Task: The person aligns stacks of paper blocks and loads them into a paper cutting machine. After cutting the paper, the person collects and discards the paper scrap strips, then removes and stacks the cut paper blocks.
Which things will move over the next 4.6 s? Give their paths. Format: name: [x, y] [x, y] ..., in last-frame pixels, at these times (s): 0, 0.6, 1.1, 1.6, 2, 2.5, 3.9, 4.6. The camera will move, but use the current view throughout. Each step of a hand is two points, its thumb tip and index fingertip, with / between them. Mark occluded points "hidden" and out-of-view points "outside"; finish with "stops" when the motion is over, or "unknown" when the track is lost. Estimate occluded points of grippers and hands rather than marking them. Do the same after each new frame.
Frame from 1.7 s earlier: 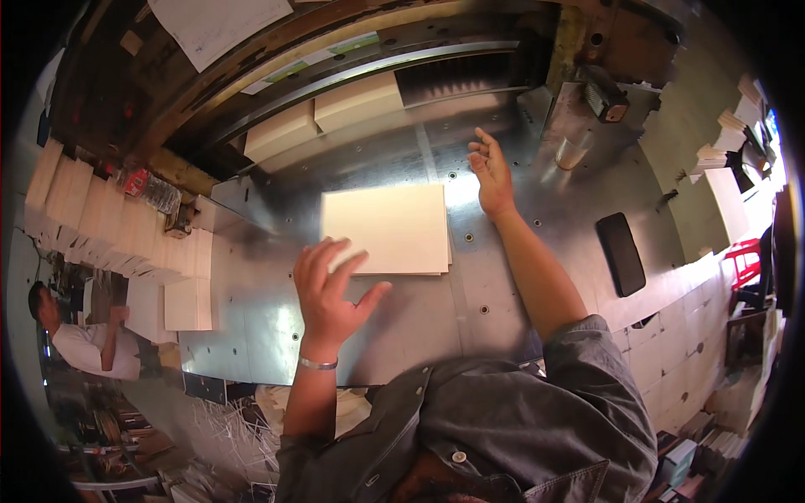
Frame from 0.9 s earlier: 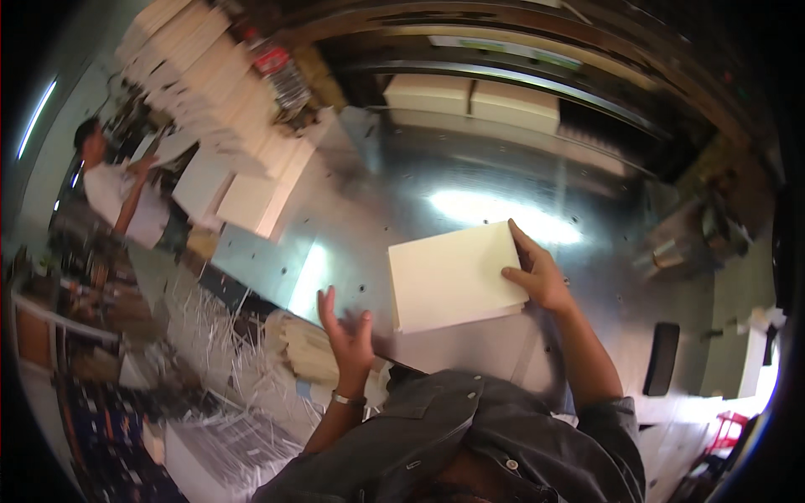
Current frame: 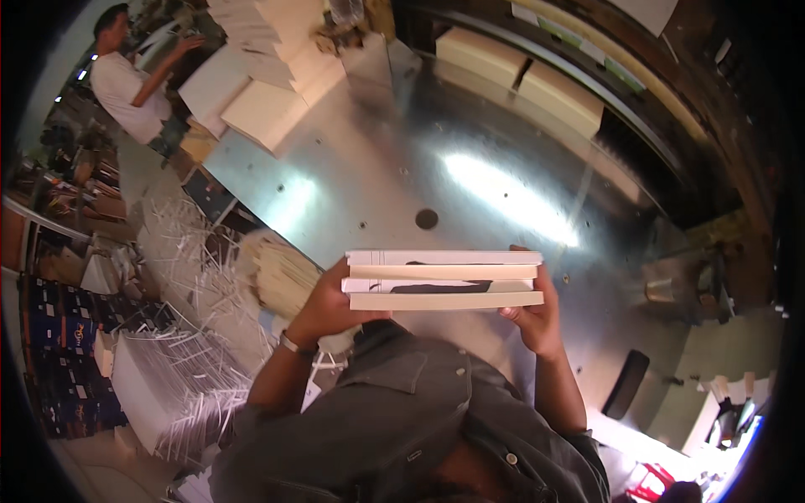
stack of cream and white paper blocks: [443, 280] [447, 285] [435, 300] [433, 305] [429, 319] [422, 314] [426, 284] [310, 134]
left hand: [386, 315]/[383, 260] [418, 330]/[403, 242] [391, 354]/[373, 272] [394, 324]/[388, 289] [385, 320]/[380, 291] [382, 324]/[377, 291] [402, 281]/[403, 274] [328, 178]/[304, 158]
right hand: [495, 308]/[509, 257] [505, 328]/[520, 271] [471, 345]/[499, 284] [474, 321]/[485, 288] [475, 316]/[484, 287] [471, 317]/[476, 291] [513, 310]/[506, 268] [385, 136]/[368, 136]

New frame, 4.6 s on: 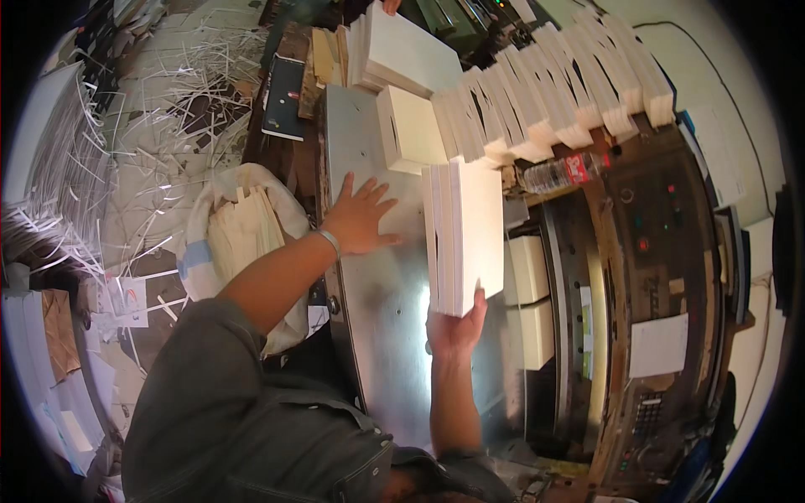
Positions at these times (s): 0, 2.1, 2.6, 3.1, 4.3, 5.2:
left hand: [396, 239]/[391, 198] [389, 238]/[389, 195] [381, 237]/[380, 194] [379, 233]/[379, 190] [366, 214]/[373, 187] [374, 221]/[372, 186]
right hand: [483, 287]/[466, 266] outside/[644, 481] outside outside [528, 373]/[522, 371] [542, 351]/[535, 347]

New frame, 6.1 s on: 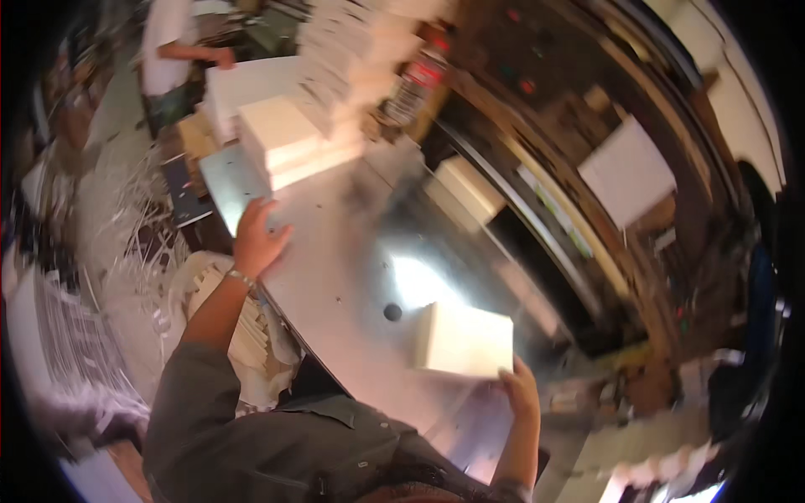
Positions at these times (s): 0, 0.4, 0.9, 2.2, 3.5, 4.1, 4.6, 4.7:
stack of cream and white paper blocks: [465, 340] [325, 339] [313, 345] [408, 368] [423, 350] [458, 344] [447, 322] [447, 322]
left hand: [292, 229]/[279, 204] [245, 303]/[253, 294] [257, 321]/[270, 315] [385, 413]/[411, 390] [383, 407]/[400, 395] [424, 337]/[449, 341] [421, 290]/[423, 259] [418, 285]/[415, 258]
right hand: [505, 373]/[505, 351] [381, 364]/[392, 323] [361, 363]/[396, 315] [433, 406]/[441, 366] [465, 351]/[455, 324] [509, 339]/[518, 333] [509, 347]/[519, 344] [505, 355]/[514, 353]

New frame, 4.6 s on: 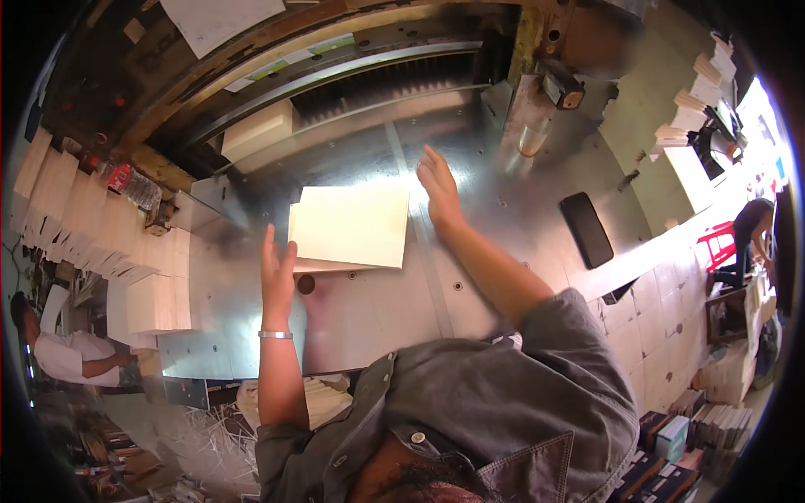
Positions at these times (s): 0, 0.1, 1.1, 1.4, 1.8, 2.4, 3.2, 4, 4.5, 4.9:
stack of cream and white paper blocks: [350, 228] [350, 228] [314, 358] [318, 334] [327, 333] [335, 342] [351, 350] [359, 337] [339, 318] [351, 301]
left hand: [298, 247]/[276, 227] [293, 248]/[277, 231] [299, 393]/[296, 387] [310, 385]/[277, 369] [324, 379]/[271, 345] [339, 391]/[294, 357] [337, 377]/[313, 363] [343, 372]/[321, 361] [334, 360]/[311, 335] [287, 321]/[285, 323]
right hand: [416, 172]/[428, 153] [420, 183]/[434, 165] [329, 327]/[299, 287] [346, 303]/[329, 277] [362, 324]/[347, 275] [368, 334]/[354, 289] [386, 316]/[364, 298] [400, 311]/[375, 299] [390, 312]/[372, 283] [400, 290]/[384, 271]

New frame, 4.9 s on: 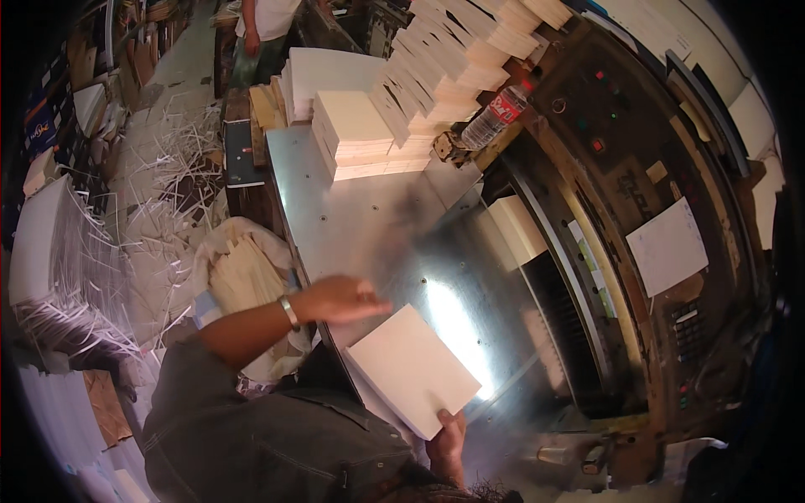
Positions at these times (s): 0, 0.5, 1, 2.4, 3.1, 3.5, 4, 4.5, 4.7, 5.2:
stack of cream and white paper blocks: [413, 370] [412, 365] [410, 295] [359, 110] [362, 115] stops
stack of cream and white paper blocks: [517, 229] [517, 229] [517, 229] [517, 229] [517, 229] [520, 230] [517, 238] [499, 379] [475, 407] [357, 327]
left hand: [383, 313]/[364, 299] [332, 185]/[315, 141] [334, 182]/[321, 140] [334, 184]/[321, 145] [325, 182]/[313, 144] [326, 184]/[315, 143] [324, 185]/[311, 144] [315, 168]/[314, 152] [313, 174]/[294, 150] [328, 282]/[315, 232]
right hand: [442, 413]/[440, 388] [442, 409]/[437, 388] [449, 334]/[435, 320] [392, 120]/[388, 136] [523, 251]/[522, 263] [538, 249]/[535, 256] [526, 268]/[529, 269] [501, 418]/[511, 405] [478, 443]/[493, 424] [400, 384]/[418, 352]

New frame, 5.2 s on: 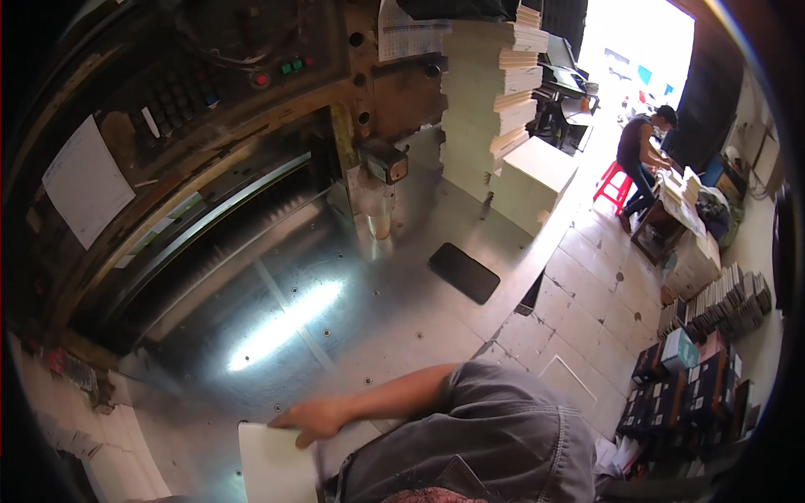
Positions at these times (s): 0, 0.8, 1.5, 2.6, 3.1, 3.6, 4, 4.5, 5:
stack of cream and white paper blocks: [279, 465] [278, 442] [294, 441] [280, 420] [275, 399] [281, 403] [264, 372] [242, 398] [273, 368]
left hand: [255, 487]/[222, 499] [258, 481]/[226, 461] [324, 459]/[293, 427] [334, 450]/[317, 434] [327, 444]/[310, 440] [330, 440]/[311, 438] [323, 434]/[304, 418] [269, 443]/[258, 431] [272, 405]/[234, 387]
right hand: [305, 445]/[272, 426] [338, 434]/[312, 400] [339, 421]/[322, 411] [313, 373]/[295, 369] [312, 376]/[285, 369] [314, 379]/[285, 371] [277, 309]/[252, 311] [313, 311]/[302, 290] [311, 301]/[304, 283]

